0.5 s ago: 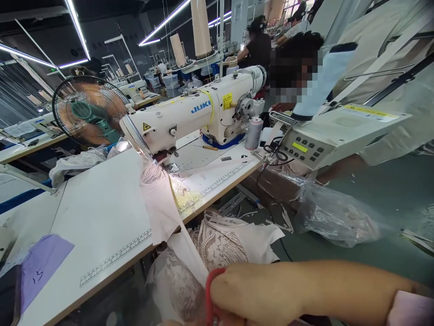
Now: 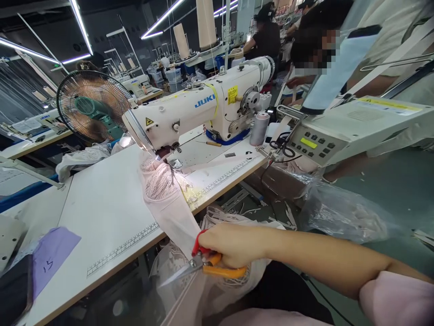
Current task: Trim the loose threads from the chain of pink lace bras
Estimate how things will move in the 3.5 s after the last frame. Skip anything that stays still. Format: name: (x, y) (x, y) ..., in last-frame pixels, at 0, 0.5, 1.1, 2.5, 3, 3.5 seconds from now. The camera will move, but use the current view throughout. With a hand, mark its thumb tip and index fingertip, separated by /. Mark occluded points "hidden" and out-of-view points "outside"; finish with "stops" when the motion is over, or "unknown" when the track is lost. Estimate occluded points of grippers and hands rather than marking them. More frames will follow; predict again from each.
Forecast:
red and orange handled scissors: (205, 261) (216, 296) (217, 257) (204, 257) (223, 270) (243, 282)
pink lace bra: hidden (168, 281) (208, 291) (207, 290) (205, 282) (209, 291)
right hand: (219, 268)/(206, 265) (229, 298)/(211, 291) (212, 264)/(219, 257) (212, 260)/(212, 252) unknown

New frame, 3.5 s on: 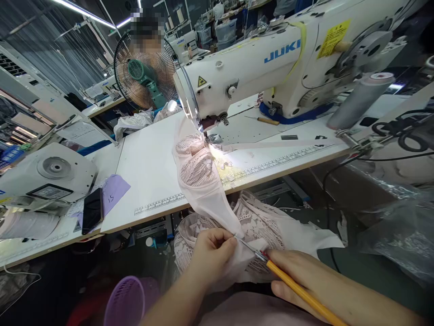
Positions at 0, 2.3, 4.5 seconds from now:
red and orange handled scissors: (275, 268) hidden (287, 236)
left hand: (241, 239)/(234, 250) (237, 254)/(236, 257) (228, 230)/(221, 209)

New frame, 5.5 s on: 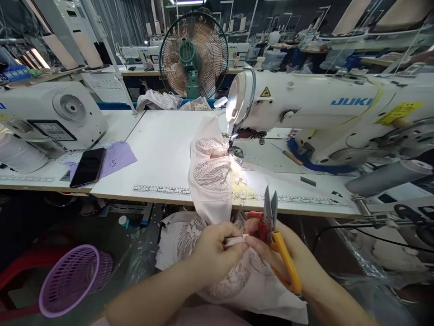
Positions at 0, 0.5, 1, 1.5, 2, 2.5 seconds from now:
red and orange handled scissors: (273, 236) (254, 269) (254, 275) (257, 275) (276, 284) (302, 288)
pink lace bra: (241, 283) (224, 269) (223, 265) (224, 267) (226, 267) (223, 261)
left hand: (248, 244)/(239, 248) (214, 225)/(205, 225) (213, 226)/(203, 227) (207, 229)/(202, 230) (196, 223)/(189, 223) (186, 213)/(178, 212)
right hand: (244, 242)/(249, 237) (241, 268)/(245, 269) (247, 274)/(258, 280) (248, 270)/(253, 277) (283, 290)/(290, 294) (290, 284)/(305, 295)

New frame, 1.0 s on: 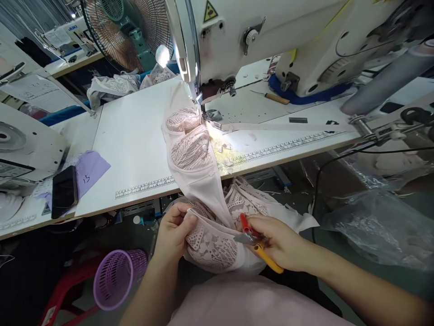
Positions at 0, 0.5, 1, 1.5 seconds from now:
red and orange handled scissors: (254, 243) (257, 241) (278, 242) (304, 235)
left hand: (197, 214)/(190, 216) (191, 220)/(188, 221) (181, 216)/(176, 217) (169, 208)/(163, 210)
right hand: (248, 244)/(259, 247) (248, 239)/(254, 244) (287, 243)/(293, 248) (293, 235)/(309, 240)

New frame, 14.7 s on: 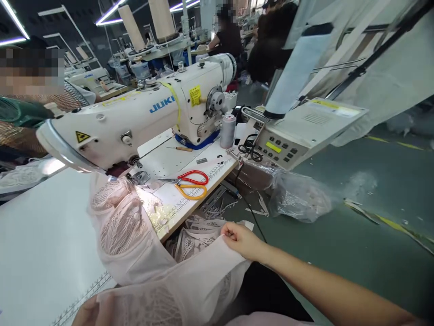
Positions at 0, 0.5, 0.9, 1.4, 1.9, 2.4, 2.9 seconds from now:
red and orange handled scissors: (184, 183) (184, 183) (184, 183) (188, 186) (225, 239) (224, 254) (226, 256)
pink lace bra: (180, 292) (182, 292) (182, 296) (187, 311) outside outside outside
right hand: (216, 237)/(219, 238) (215, 242)/(215, 239) (222, 246)/(223, 244) (195, 192)/(188, 188) (215, 271)/(211, 249) (217, 296)/(227, 264) (217, 297)/(233, 265)

